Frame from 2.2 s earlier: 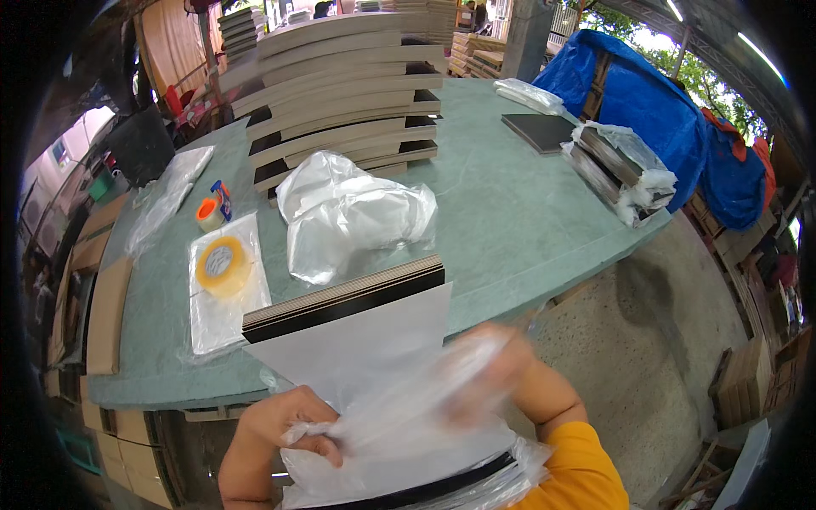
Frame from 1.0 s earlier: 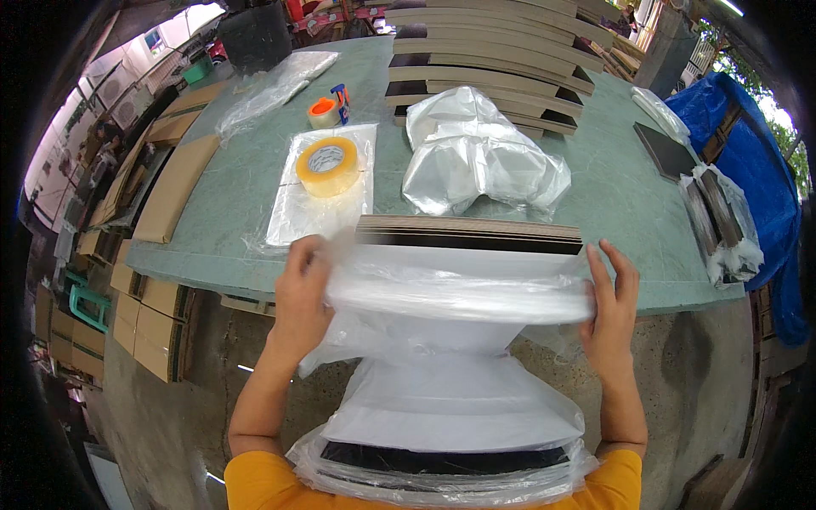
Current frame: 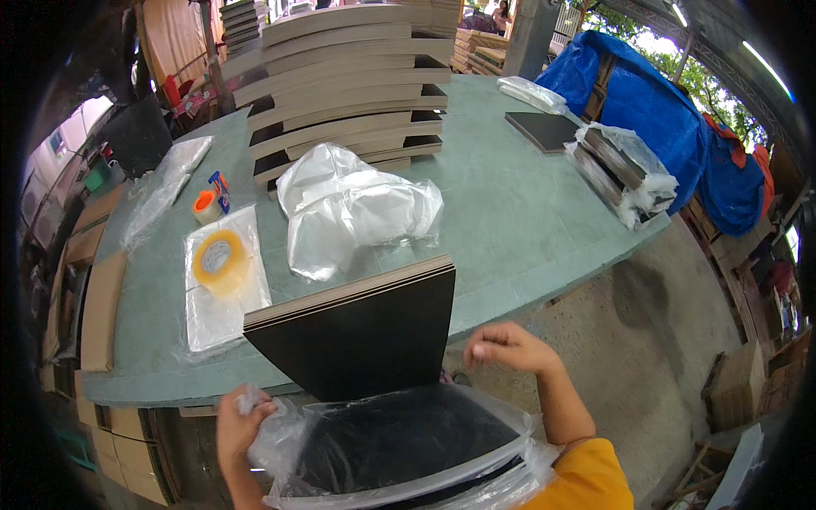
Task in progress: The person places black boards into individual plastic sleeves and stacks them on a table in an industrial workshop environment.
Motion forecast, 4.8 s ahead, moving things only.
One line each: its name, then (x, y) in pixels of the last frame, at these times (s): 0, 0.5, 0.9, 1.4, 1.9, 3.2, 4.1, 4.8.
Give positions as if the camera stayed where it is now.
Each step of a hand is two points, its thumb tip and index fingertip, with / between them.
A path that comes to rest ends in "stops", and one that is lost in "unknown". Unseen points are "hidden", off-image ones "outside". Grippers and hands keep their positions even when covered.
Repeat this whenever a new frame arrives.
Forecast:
black board: (402, 444) (403, 459) stops
black board: (363, 338) (363, 338) (363, 338) (363, 338) (363, 338) (363, 338) (363, 338) (354, 356)
clear plastic sleeve: (402, 440) (402, 461) stops
clear plastic sleeve: hidden hidden (356, 370) (358, 387) (337, 361) (395, 359) (412, 386) (343, 354)
bunch of clear plastic sleeves: (274, 433) (279, 421) (326, 435) (337, 423) (322, 414) (329, 421) (270, 403) (286, 425)
left hand: (279, 414)/(273, 409) (384, 375)/(375, 373) (338, 326)/(340, 338) (319, 333)/(312, 330) (278, 338)/(275, 348) (365, 412)/(358, 400) (339, 451)/(330, 450) (250, 376)/(248, 324)
right hand: (476, 366)/(464, 368) (390, 407)/(388, 400) (419, 388)/(394, 352) (422, 385)/(425, 379) (450, 304)/(456, 335) (479, 372)/(481, 361) (462, 340)/(460, 334) (484, 300)/(456, 269)

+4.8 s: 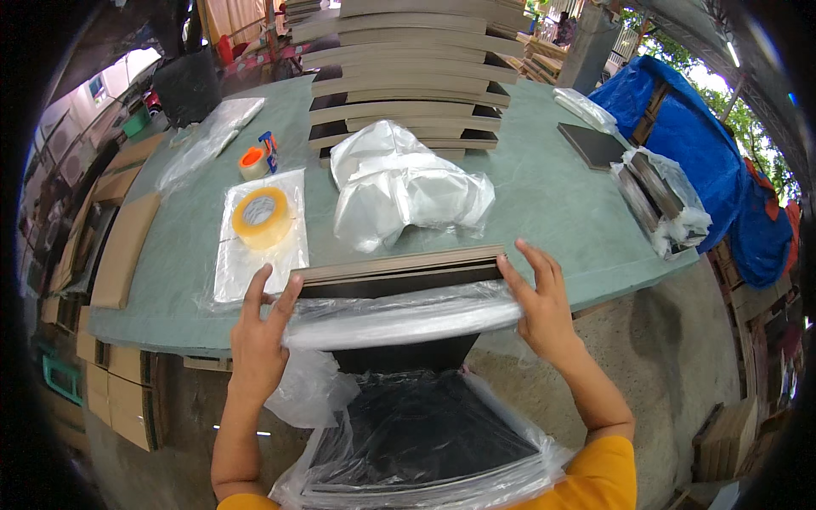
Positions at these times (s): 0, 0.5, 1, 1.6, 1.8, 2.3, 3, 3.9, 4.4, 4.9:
black board: (405, 325) (420, 344) (415, 391) (411, 406) (421, 451) (415, 441) stops
clear plastic sleeve: (405, 319) (421, 357) (418, 387) (412, 406) (422, 451) (415, 446) stops
clear plastic sleeve: hidden hidden hidden hidden hidden (429, 359) (435, 346) (441, 351) (430, 357) (447, 361)
bunch of clear plastic sleeves: (310, 389) (312, 398) (290, 423) (294, 429) (280, 387) (305, 367) (307, 371) (270, 353) (366, 359) (331, 370)
left hand: (280, 334)/(292, 280) (281, 360)/(285, 330) (274, 392)/(278, 382) (317, 389)/(317, 380) (401, 446)/(408, 439) (420, 333)/(411, 277) (421, 364)/(415, 307) (220, 322)/(220, 313) (389, 337)/(381, 332) (435, 365)/(430, 337)
right hand: (526, 295)/(507, 260) (531, 332)/(521, 294) (532, 366)/(518, 345) (502, 345)/(492, 348) (436, 436)/(415, 416) (414, 351)/(409, 332) (447, 353)/(441, 345) (499, 326)/(492, 326) (549, 349)/(561, 325) (455, 359)/(466, 336)

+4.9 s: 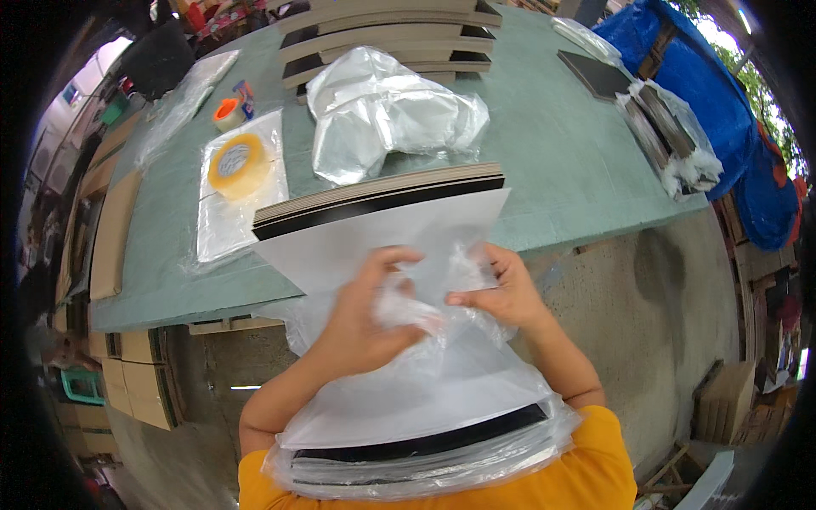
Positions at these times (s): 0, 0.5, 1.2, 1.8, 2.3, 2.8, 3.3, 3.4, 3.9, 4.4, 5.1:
black board: (380, 204) (380, 204) (380, 204) (380, 204) (380, 204) (380, 204) (380, 204) (380, 204) (380, 204) (370, 214) (419, 351)
white paper sheet: (383, 242) (383, 242) (383, 242) (383, 242) (383, 242) (383, 242) (383, 242) (383, 242) (383, 242) (363, 277) hidden
clear plastic sleeve: (440, 306) (411, 279) (432, 288) (400, 289) (413, 305) (412, 345) (453, 302) (448, 305) (391, 324) (348, 262) (419, 354)
bunch of clear plastic sleeves: (306, 325) (322, 310) (372, 303) (332, 327) (236, 317) (292, 389) (274, 302) (283, 329) (244, 312) (224, 335) (304, 336)
left hand: (425, 312)/(417, 279) (291, 269)/(292, 257) (390, 291)/(388, 278) (320, 284)/(308, 280) (396, 336)/(410, 319) (337, 397)/(356, 396) (386, 393)/(381, 382) (376, 395)/(371, 384) (307, 349)/(308, 343) (254, 277)/(253, 239) (339, 329)/(334, 321)
right hand: (450, 302)/(462, 275) (514, 251)/(515, 222) (477, 313)/(472, 289) (500, 254)/(488, 269) (437, 291)/(437, 255) (495, 399)/(487, 369) (511, 270)/(501, 240) (504, 265)/(487, 240) (514, 336)/(500, 333) (535, 228)/(512, 185) (465, 299)/(465, 296)

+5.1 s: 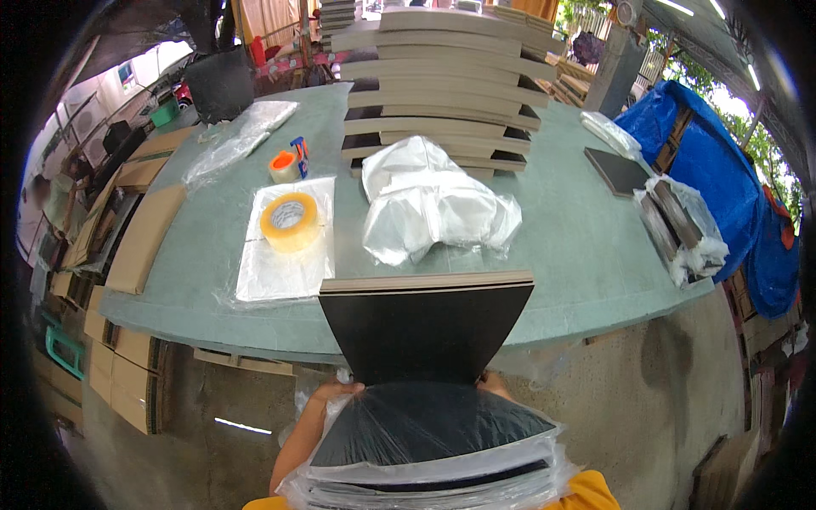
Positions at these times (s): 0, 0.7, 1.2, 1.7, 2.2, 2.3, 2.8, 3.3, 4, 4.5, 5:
black board: (427, 421) (429, 440) (432, 454) stops
black board: (425, 334) (425, 334) (425, 334) (425, 334) (425, 334) (425, 334) (425, 334) (425, 334) (425, 334) (425, 334) (430, 351)
clear plastic sleeve: (427, 423) (429, 443) (432, 459) stops
clear plastic sleeve: hidden hidden (411, 382) (460, 362) (470, 349) (472, 347) (480, 358) (416, 354) (422, 411) (469, 364) (418, 361)
bunch of clear plastic sleeves: (319, 389) (286, 374) (352, 386) (319, 365) (366, 399) (369, 394) (377, 400) (293, 364) (361, 423) (315, 384) (281, 365)
left hand: (355, 389)/(350, 381) (406, 403)/(411, 391) (391, 305)/(379, 311) (290, 278)/(285, 264) (447, 355)/(426, 346) (440, 340)/(415, 330) (463, 364)/(447, 354) (426, 414)/(438, 385) (369, 421)/(397, 398) (367, 430)/(368, 414) (316, 350)/(334, 314)
right hand: (476, 379)/(477, 377) (436, 406)/(434, 397) (494, 406)/(473, 364) (501, 321)/(489, 318) (496, 348)/(495, 340) (501, 349)/(503, 342) (453, 348)/(457, 349) (484, 371)/(479, 335) (491, 450)/(494, 448) (571, 306)/(570, 286) (558, 347)/(544, 320)

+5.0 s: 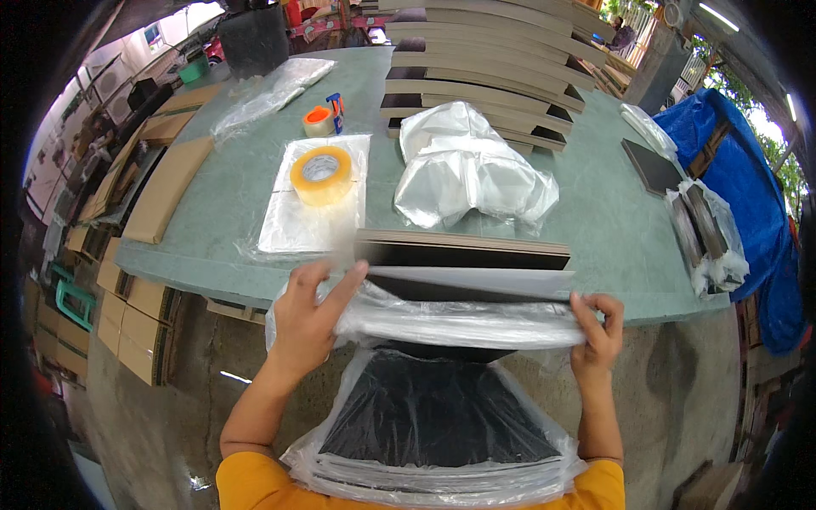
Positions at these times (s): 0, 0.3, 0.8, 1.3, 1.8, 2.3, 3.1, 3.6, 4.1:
black board: (453, 319) (456, 341) (423, 371) (457, 364) (433, 414) (458, 423) stops
clear plastic sleeve: (453, 321) (473, 324) (431, 372) (468, 365) (434, 417) (457, 427) stops
clear plastic sleeve: hidden hidden hidden hidden hidden (480, 361) (487, 330) (459, 329) (494, 341)
bunch of clear plastic sleeves: (300, 319) (327, 350) (303, 370) (297, 378) (308, 344) (390, 345) (381, 335) (365, 343) (324, 327)
left hand: (338, 305)/(363, 267) (332, 313)/(339, 283) (337, 360)/(347, 348) (327, 338)/(330, 339) (411, 372)/(416, 363) (439, 293)/(434, 247) (398, 269)/(412, 253) (378, 292)/(372, 283) (469, 345)/(473, 332)
right hand: (582, 329)/(574, 298) (571, 332)/(575, 317) (520, 372)/(508, 370) (578, 345)/(546, 362) (455, 379)/(458, 366) (499, 379)/(489, 350) (520, 332)/(524, 327) (528, 310)/(521, 320) (492, 327)/(499, 305)

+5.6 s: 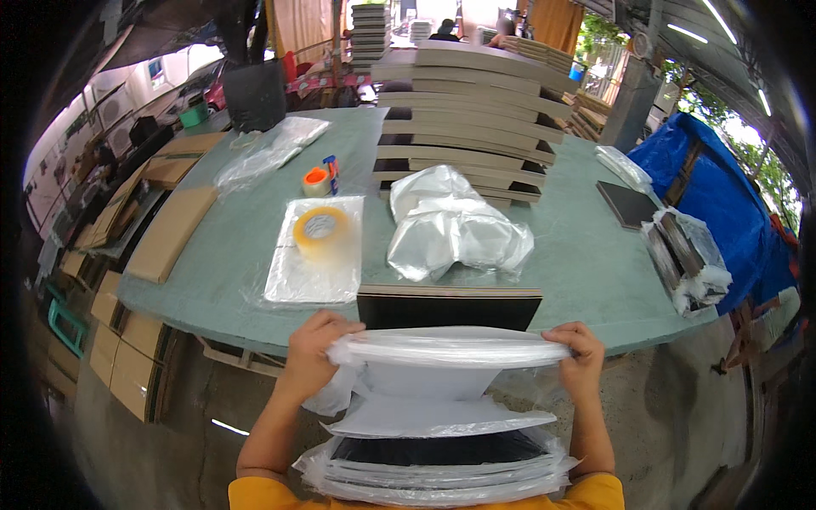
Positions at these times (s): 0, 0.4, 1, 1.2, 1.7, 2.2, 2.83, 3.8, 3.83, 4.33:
black board: (446, 351) (440, 416) (439, 447) (430, 438) (453, 433) stops
clear plastic sleeve: (446, 347) (440, 419) (439, 451) (430, 442) (454, 438) stops
clear plastic sleeve: hidden hidden hidden hidden (442, 356) (472, 338) (454, 351) (429, 326) (429, 325) (473, 383)
bunch of clear plastic sleeves: (331, 389) (342, 390) (324, 389) (298, 385) (398, 381) (383, 398) (382, 380) (338, 365) (330, 360) (342, 362)
left hand: (352, 351)/(360, 317) (364, 395)/(367, 391) (415, 438)/(421, 432) (416, 401)/(415, 395) (422, 334)/(423, 289) (435, 350)/(438, 347) (418, 327)/(402, 328) (336, 296)/(332, 293) (313, 280)/(309, 277) (452, 343)/(445, 351)
right hand: (552, 358)/(549, 329) (494, 401)/(489, 396) (463, 439)/(439, 427) (441, 415)/(440, 413) (480, 391)/(466, 370) (478, 361)/(475, 321) (502, 335)/(499, 335) (512, 336)/(506, 340) (513, 338)/(507, 341) (473, 373)/(464, 379)

